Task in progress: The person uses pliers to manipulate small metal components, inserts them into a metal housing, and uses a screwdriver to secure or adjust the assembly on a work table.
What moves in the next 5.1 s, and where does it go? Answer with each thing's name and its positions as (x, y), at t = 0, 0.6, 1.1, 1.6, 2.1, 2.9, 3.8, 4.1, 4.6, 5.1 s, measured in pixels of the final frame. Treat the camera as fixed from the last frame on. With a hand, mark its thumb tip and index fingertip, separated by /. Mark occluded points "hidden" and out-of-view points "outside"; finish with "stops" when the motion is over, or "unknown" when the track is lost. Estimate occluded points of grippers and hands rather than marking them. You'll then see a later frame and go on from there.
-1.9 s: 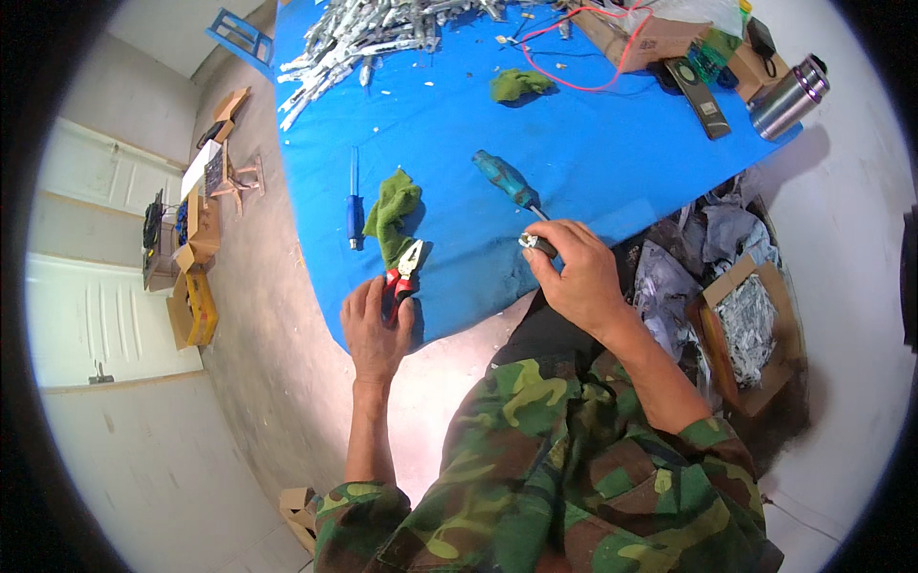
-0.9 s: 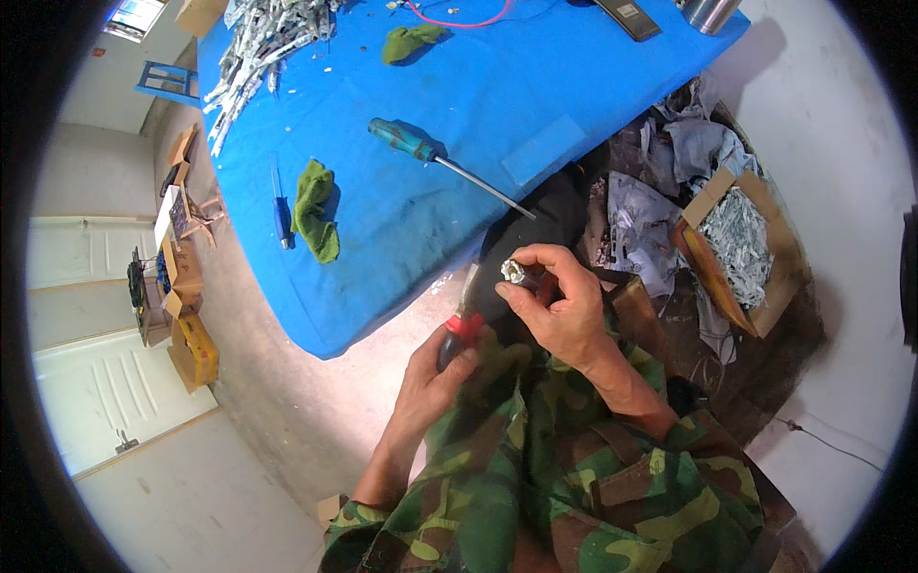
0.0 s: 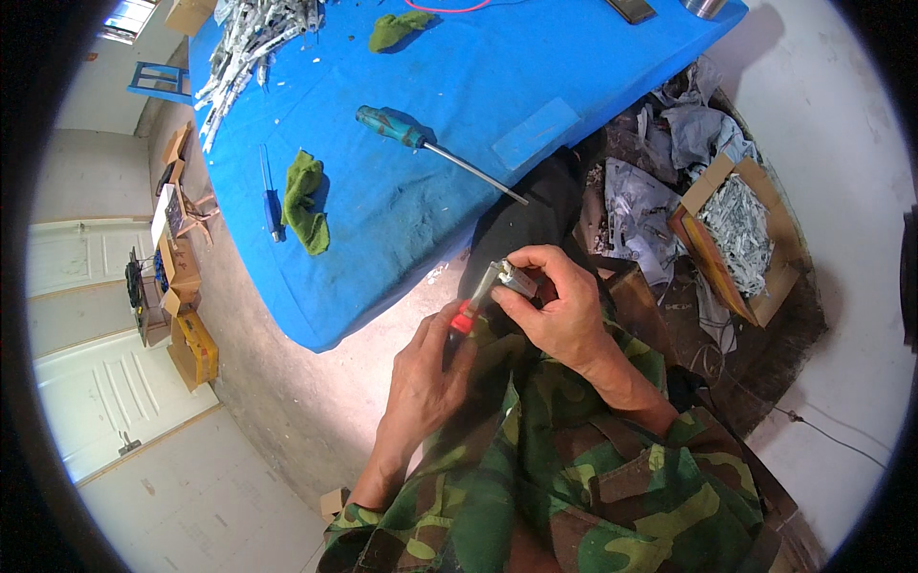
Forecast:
red-handled pliers: (469, 308) (467, 321) (463, 319) (449, 319) (467, 311) (465, 316) (463, 327) (456, 320) stops
small silver metal cylinder: (518, 281) (515, 288) (511, 291) (530, 272) (528, 279) (514, 298) (508, 302) (506, 295) stops
left hand: (470, 344)/(460, 303) (467, 354)/(460, 317) (448, 344)/(447, 315) (462, 343)/(450, 321) (461, 340)/(445, 299) (442, 350)/(439, 299) (442, 357)/(444, 320) (438, 349)/(437, 311) (433, 333)/(432, 310) (440, 336)/(437, 312)
right hand: (498, 290)/(513, 259) (495, 304)/(504, 278) (506, 306)/(503, 289) (535, 281)/(520, 263) (532, 287)/(527, 268) (525, 303)/(521, 285) (513, 310)/(508, 292) (514, 296)/(503, 289) (517, 276)/(509, 295) (511, 272)/(495, 285)

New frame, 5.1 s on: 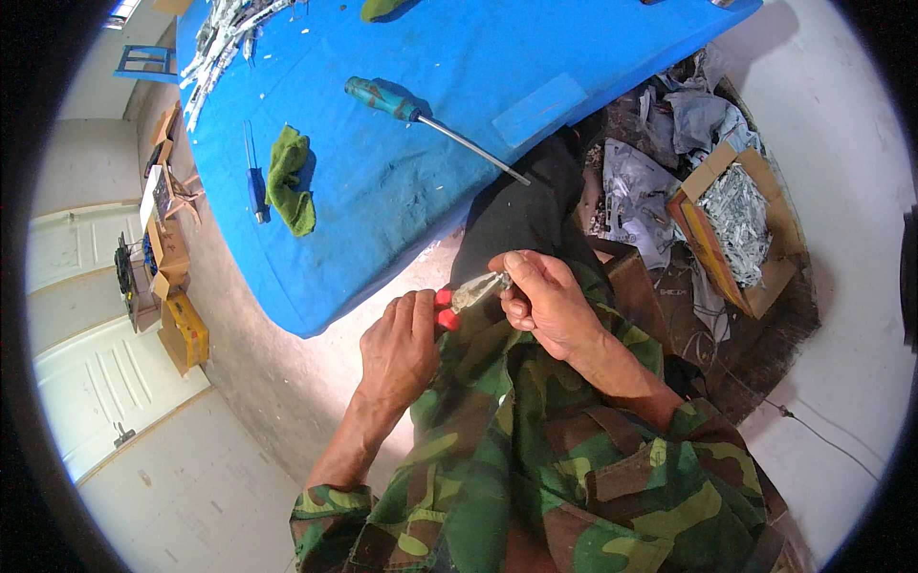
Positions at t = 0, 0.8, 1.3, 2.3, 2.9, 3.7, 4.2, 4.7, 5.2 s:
red-handled pliers: (456, 302) (448, 311) (441, 311) (464, 292) (448, 297) (320, 244) (327, 249) stops
small silver metal cylinder: (506, 279) (523, 265) (519, 256) (587, 261) (717, 264) (616, 238) (572, 253) (537, 254) (543, 254)
left hand: (433, 323)/(429, 297) (437, 337)/(436, 306) (436, 330)/(430, 304) (449, 319)/(444, 274) (445, 306)/(441, 273) (327, 259)/(298, 241) (552, 286)/(564, 265) (534, 267)/(528, 244) (529, 264)/(521, 253)
right hand: (508, 256)/(491, 270) (534, 245)/(506, 252) (537, 239)/(506, 236) (601, 223)/(576, 235) (732, 256)/(726, 247) (636, 212)/(612, 205) (590, 220)/(559, 228) (553, 259)/(537, 246) (547, 268)/(541, 248)

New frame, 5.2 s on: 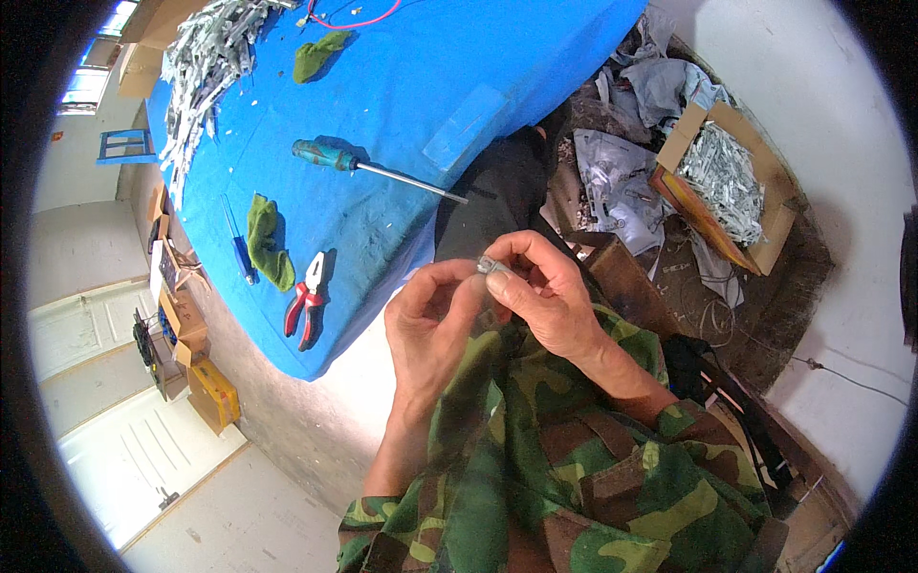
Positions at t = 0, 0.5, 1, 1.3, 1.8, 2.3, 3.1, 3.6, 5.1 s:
small silver metal cylinder: (491, 266) (487, 263) (490, 257) (501, 261) (504, 232) (497, 210) (448, 254) (447, 271) (373, 247)
left hand: (478, 279)/(472, 270) (470, 273)/(469, 269) (468, 277)/(471, 280) (401, 261)/(409, 262) (434, 199)/(428, 172) (488, 257)/(488, 243) (441, 295)/(417, 255) (442, 292)/(429, 266) (369, 261)/(360, 241)
right hand: (494, 279)/(487, 261) (494, 276)/(486, 260) (500, 270)/(487, 252) (515, 251)/(487, 247) (516, 221)/(495, 225) (508, 200)/(486, 202) (469, 242)/(434, 229) (462, 249)/(428, 267) (450, 129)/(446, 150)

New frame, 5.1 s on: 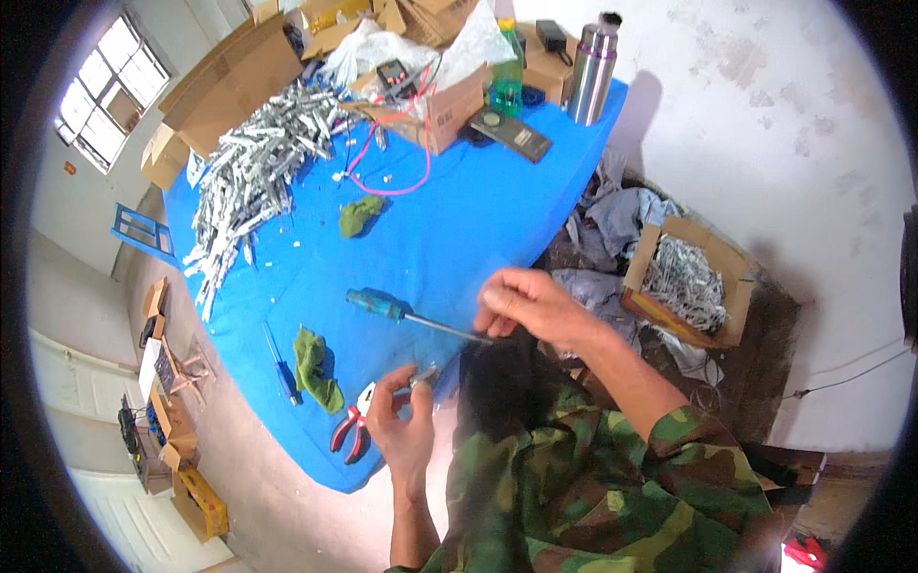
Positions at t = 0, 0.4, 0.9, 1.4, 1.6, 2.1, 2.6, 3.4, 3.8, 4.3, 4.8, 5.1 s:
small silver metal cylinder: (422, 378) (390, 395) (399, 386) (413, 376) (431, 364) (488, 358) (468, 393) (451, 386) (463, 378) stops
left hand: (419, 388)/(411, 374) (394, 401)/(388, 392) (395, 400)/(389, 392) (406, 383)/(401, 376) (428, 369)/(423, 360) (486, 373)/(474, 355) (468, 419)/(454, 397) (441, 401)/(444, 395) (452, 397)/(443, 382) (459, 394)/(449, 384) (457, 396)/(447, 392) (453, 397)/(432, 387)
right hand: (484, 292)/(479, 306) (491, 239)/(494, 246) (565, 376)/(561, 378) (499, 334)/(496, 337) (479, 346)/(472, 337) (499, 366)/(488, 347) (478, 400)/(465, 382) (452, 395)/(446, 377) (466, 389)/(460, 369) stops

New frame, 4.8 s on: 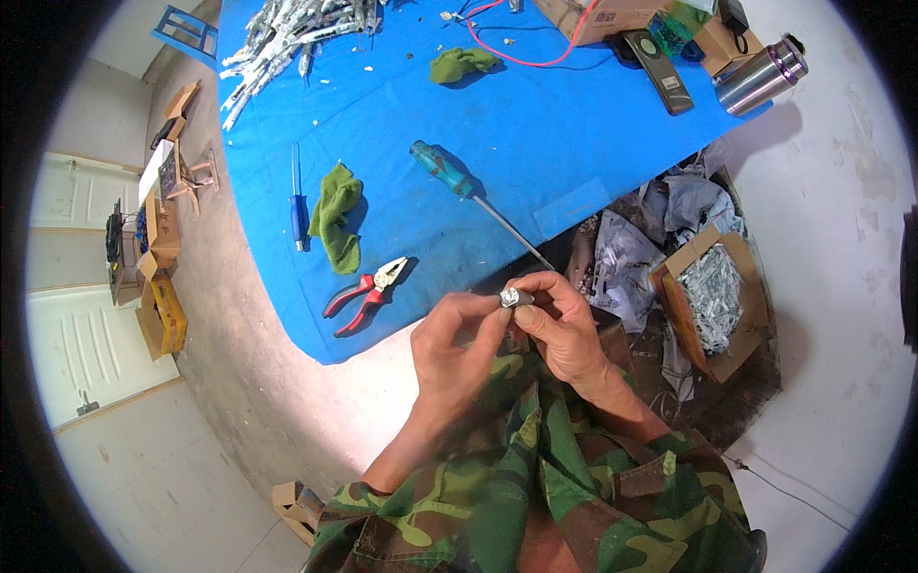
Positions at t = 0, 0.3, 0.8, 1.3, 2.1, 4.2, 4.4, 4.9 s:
small silver metal cylinder: (515, 298) (512, 296) (448, 302) (284, 356) hidden hidden hidden hidden
long metal housing with white plastic insert: hidden hidden hidden hidden hidden (307, 105) (289, 123) (414, 174)
left hand: (502, 315)/(492, 306) (497, 315)/(479, 294) (441, 313)/(434, 295) (278, 351)/(286, 353) (270, 327)/(275, 326) (303, 117)/(302, 132) (291, 146)/(296, 156) (412, 236)/(406, 226)
right hand: (521, 311)/(517, 288) (522, 308)/(515, 285) (486, 317)/(475, 295) (536, 219)/(526, 209) (563, 176)/(561, 160) (549, 202)/(550, 194) (542, 196)/(545, 189) (505, 209)/(501, 186)

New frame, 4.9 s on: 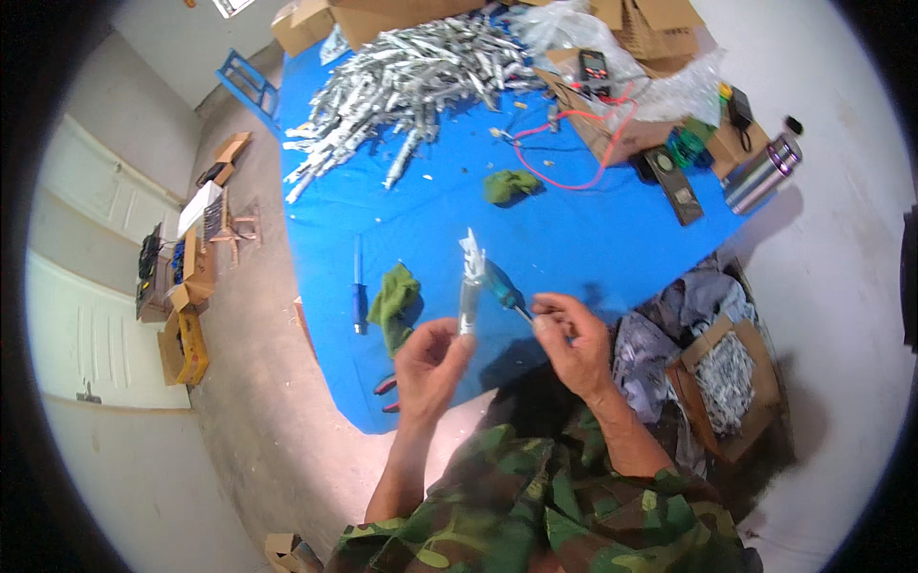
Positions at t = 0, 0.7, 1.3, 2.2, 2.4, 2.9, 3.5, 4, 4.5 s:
long metal housing with white plastic insert: (470, 286) (547, 381) (565, 391) (594, 389) (585, 390) (598, 385) (615, 378) (602, 376) (606, 373)
left hand: (465, 337)/(460, 328) (530, 354)/(528, 342) (531, 350)/(527, 347) (510, 349)/(519, 341) (540, 363)/(551, 367) (564, 379)/(557, 387) (550, 383)/(547, 392) (578, 383)/(571, 377) (581, 392)/(577, 385)
right hand: (541, 320)/(539, 300) (555, 410)/(543, 391) (577, 414)/(563, 410) (604, 390)/(576, 390) (599, 394)/(572, 387) (601, 382)/(584, 374) (618, 369)/(605, 361) (602, 379)/(595, 367) (606, 378)/(598, 362)

